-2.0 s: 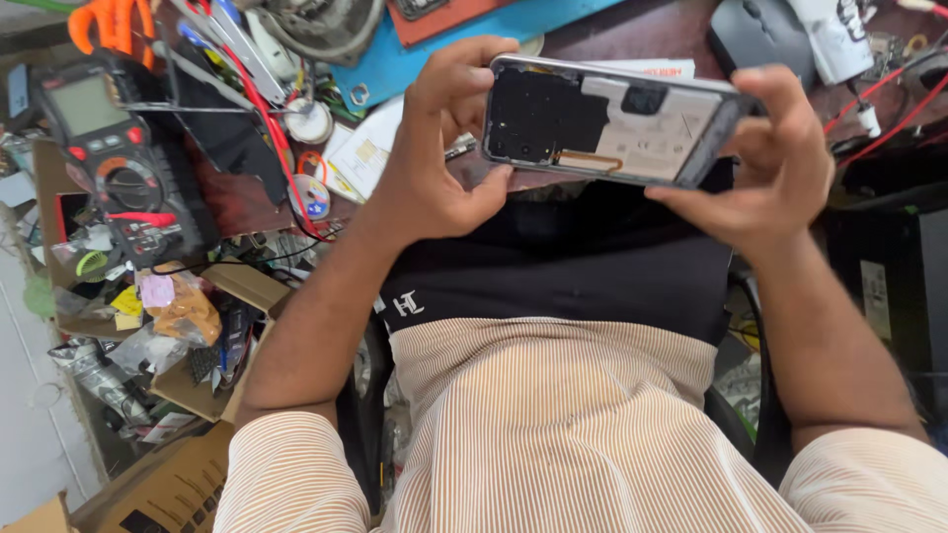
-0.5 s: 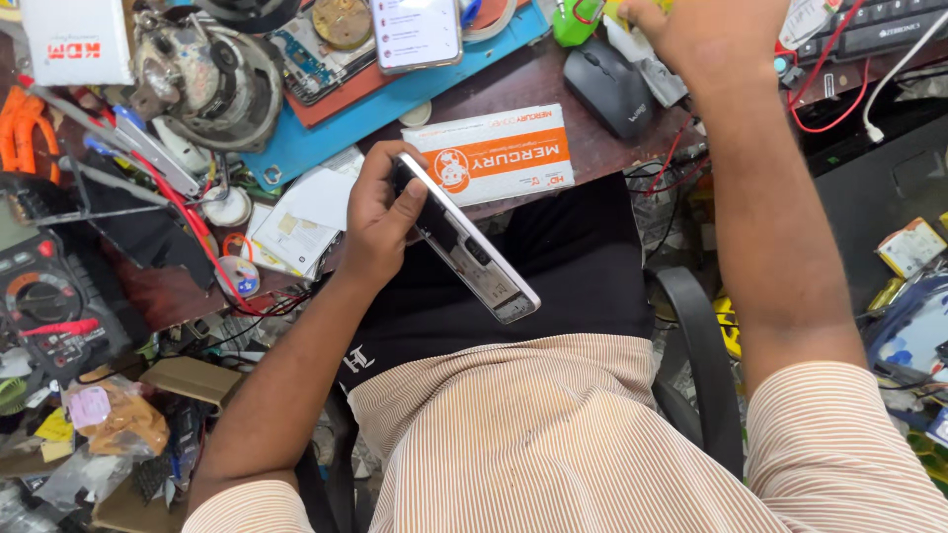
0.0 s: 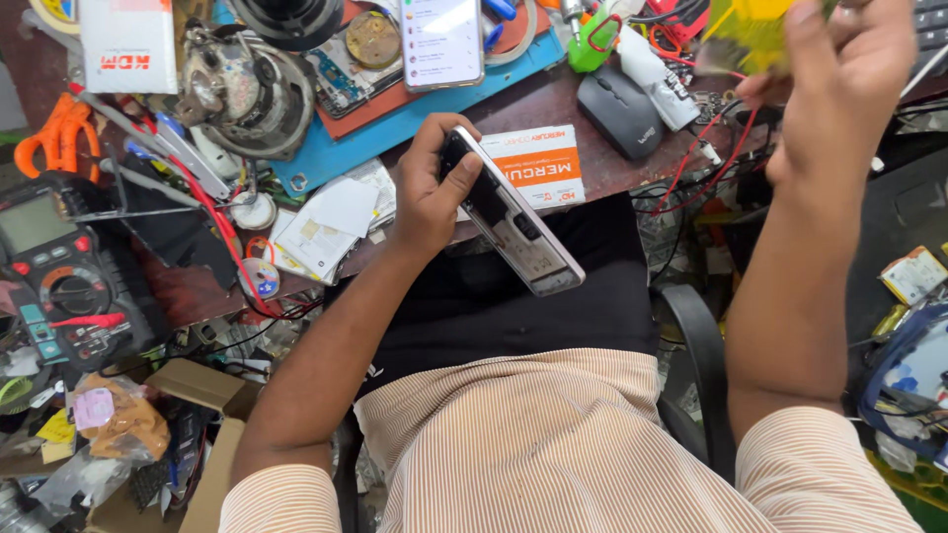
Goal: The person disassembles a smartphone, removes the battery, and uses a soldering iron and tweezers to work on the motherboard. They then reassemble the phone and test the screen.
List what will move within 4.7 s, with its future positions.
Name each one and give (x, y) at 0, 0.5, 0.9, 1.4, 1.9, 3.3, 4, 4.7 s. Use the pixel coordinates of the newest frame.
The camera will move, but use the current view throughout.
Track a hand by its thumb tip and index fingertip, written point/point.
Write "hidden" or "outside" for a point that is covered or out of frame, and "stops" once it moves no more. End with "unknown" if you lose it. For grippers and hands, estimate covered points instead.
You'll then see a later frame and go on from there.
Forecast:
smartphone with back cover removed: (514, 212) (524, 229) (524, 228) (524, 225) (520, 224) (513, 234) (512, 219) (512, 237)
yellow and black plastic sheet: (752, 33) (667, 89) (665, 107) (626, 102) (607, 109) (520, 166) (574, 226) (603, 125)
left hand: (476, 155)/(470, 144) (502, 181)/(494, 163) (504, 179)/(494, 161) (512, 181)/(502, 158) (512, 185)/(499, 157) (511, 191)/(492, 167) (499, 179)/(490, 160) (503, 191)/(498, 170)
right hand: (811, 4)/outside (649, 143)/(637, 105) (613, 157)/(599, 145) (597, 167)/(610, 124) (537, 190)/(539, 173) (514, 197)/(523, 184) (546, 185)/(553, 171) (532, 195)/(540, 178)

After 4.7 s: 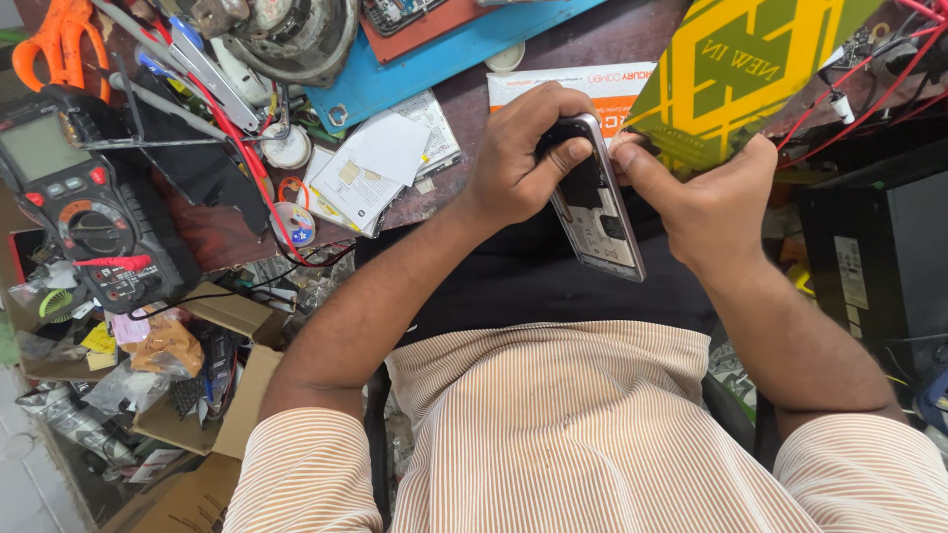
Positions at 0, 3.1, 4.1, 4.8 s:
smartphone with back cover removed: (594, 200) (574, 223) (638, 134) (621, 149)
yellow and black plastic sheet: (741, 67) hidden outside outside
left hand: (592, 143)/(587, 116) (587, 156)/(585, 105) (571, 101)/(574, 103) (554, 110)/(544, 119)

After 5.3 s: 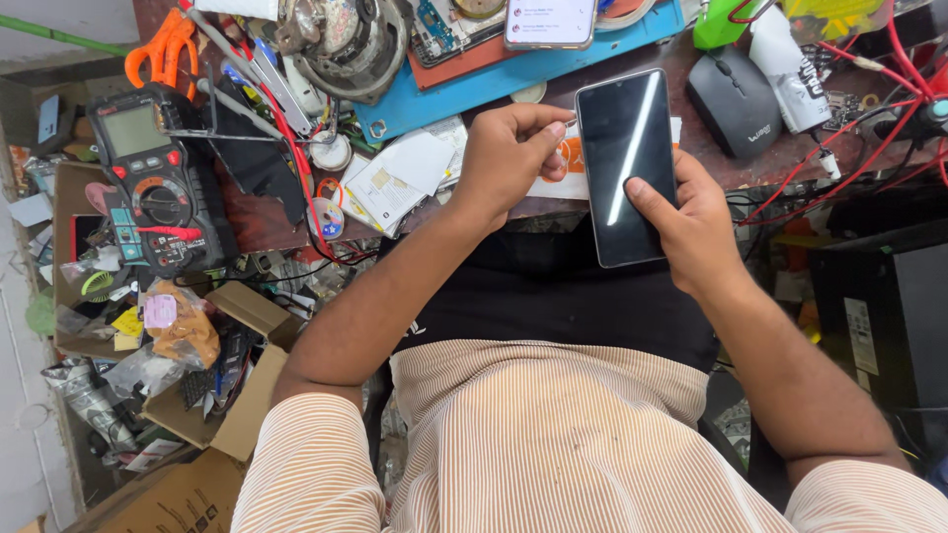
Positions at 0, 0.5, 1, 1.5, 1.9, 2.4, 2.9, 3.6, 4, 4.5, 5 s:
smartphone with back cover removed: (630, 169) (633, 165) (625, 175) (622, 180) (617, 189) (611, 193) (610, 194) (609, 196) (616, 190) (661, 153) (621, 182)
small SIM card tray: (570, 121) (573, 118) (522, 96) (500, 78) (508, 71) (512, 76) (513, 70) hidden hidden (500, 71) (500, 71)
left hand: (562, 125)/(572, 119) (556, 123)/(573, 113) (510, 102)/(504, 90) (493, 86)/(477, 92) (503, 69)/(487, 80) (506, 68)/(490, 78) (519, 80)/(508, 70) (515, 90)/(509, 70) (519, 78)/(505, 77) (567, 174)/(556, 147) (583, 253)/(573, 192)
right hand: (631, 186)/(631, 150) (637, 181)/(636, 150) (629, 190)/(628, 163) (629, 197)/(626, 166) (625, 205)/(621, 171) (618, 212)/(616, 178) (618, 213)/(615, 181) (617, 215)/(614, 183) (625, 208)/(623, 178) (675, 177)/(673, 142) (620, 212)/(609, 198)

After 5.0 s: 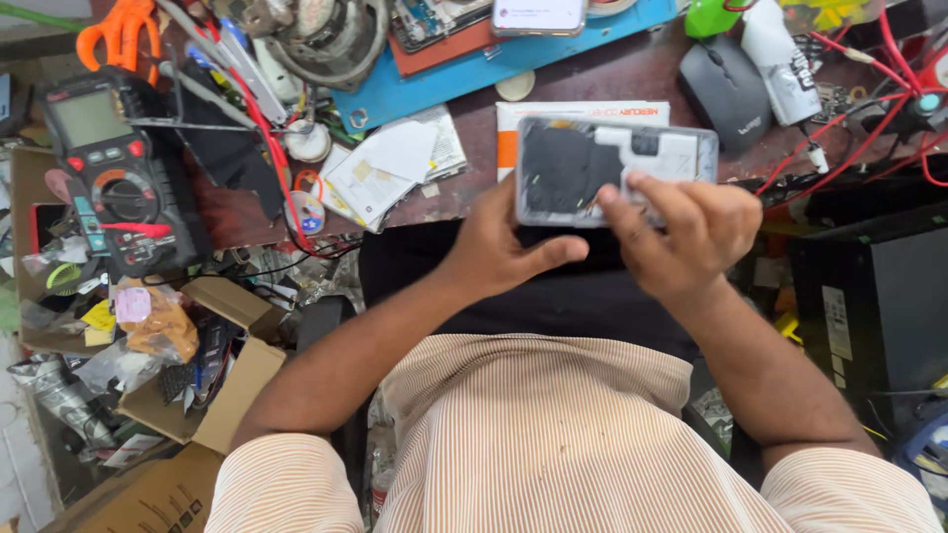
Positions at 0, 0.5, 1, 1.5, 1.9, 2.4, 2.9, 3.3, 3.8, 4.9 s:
smartphone with back cover removed: (615, 175) (557, 200) (557, 318) (552, 324) (550, 286) (535, 277) (543, 294) (549, 295) (547, 336) (550, 347)
yellow and black plastic sheet: (829, 12) (829, 12) (829, 12) (753, 106) (701, 170) (759, 188) (719, 190) (748, 220) (676, 215) (680, 267)
left hand: (576, 248)/(565, 184) (519, 188)/(535, 159) (575, 275)/(576, 259) (561, 287)/(563, 265) (532, 235)/(534, 225) (514, 221)/(519, 202) (528, 240)/(530, 228) (537, 245)/(539, 235) (558, 295)/(563, 276) (588, 270)/(594, 275)
right hand: (613, 205)/(602, 191) (593, 228)/(625, 181) outside/(856, 13) unknown

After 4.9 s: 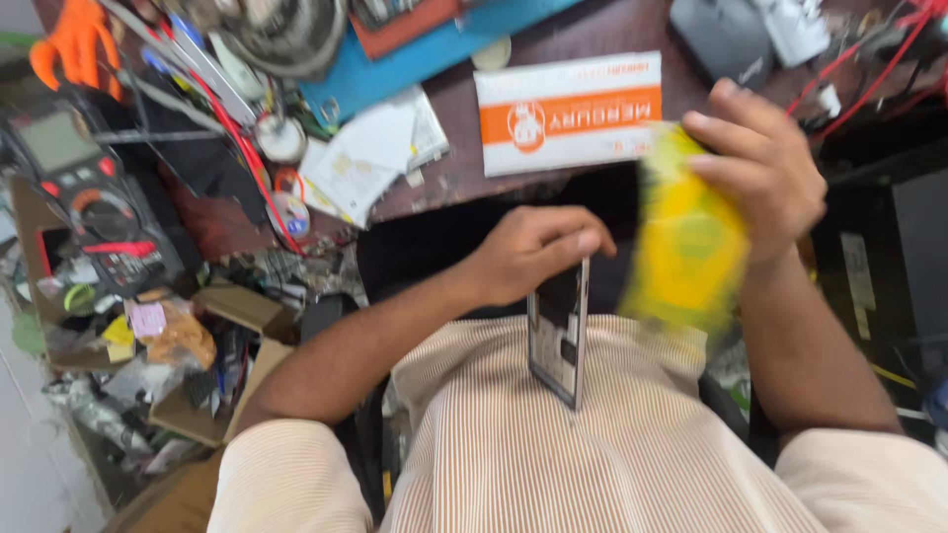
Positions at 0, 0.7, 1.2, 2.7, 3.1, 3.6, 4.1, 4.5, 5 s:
smartphone with back cover removed: (558, 329) (558, 311) (554, 314) (559, 319) (550, 310) (571, 335) (585, 344) (609, 357) (613, 313)
yellow and black plastic sheet: (686, 237) (648, 140) (643, 157) (638, 285) (641, 285) (693, 188) (688, 174) (705, 185) (709, 204)
left hand: (591, 245)/(599, 249) (573, 276)/(573, 252) (557, 286)/(565, 258) (561, 283)/(549, 258) (545, 275)/(538, 246) (583, 306)/(578, 272) (596, 317)/(597, 287) (632, 339)/(643, 281) (613, 328)/(598, 291)
right hand: (685, 155)/(714, 140) (602, 252)/(599, 232) (591, 261)/(605, 223) (608, 376)/(602, 329) (604, 360)/(605, 333) (617, 275)/(618, 262) (634, 277)/(636, 259) (652, 292)/(658, 261) (660, 313)/(674, 288)

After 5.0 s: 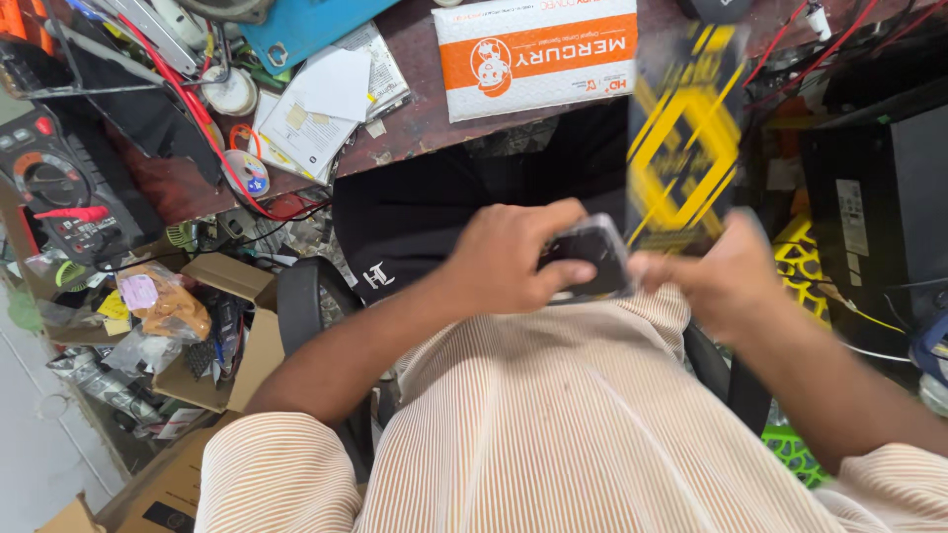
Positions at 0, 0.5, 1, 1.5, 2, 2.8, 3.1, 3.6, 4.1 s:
smartphone with back cover removed: (584, 264) (529, 324) (540, 342) (538, 314) (526, 306) (538, 310) (545, 309) (565, 324) (578, 316)
yellow and black plastic sheet: (684, 145) (646, 216) (584, 228) (597, 208) (599, 218) (616, 187) (630, 158) (676, 118) (688, 120)
left hand: (583, 278)/(570, 241) (546, 344)/(538, 311) (552, 366)/(545, 338) (524, 328)/(491, 274) (479, 272)/(494, 238) (534, 280)/(535, 214) (550, 282)/(557, 210) (589, 291)/(613, 213) (610, 291)/(598, 242)
right hand: (634, 263)/(650, 237) (591, 303)/(591, 297) (595, 317)/(595, 290) (602, 312)/(608, 294) (607, 321)/(610, 293) (579, 302)/(579, 253) (584, 279)/(585, 225) (615, 240)/(616, 211) (638, 235)/(637, 210)

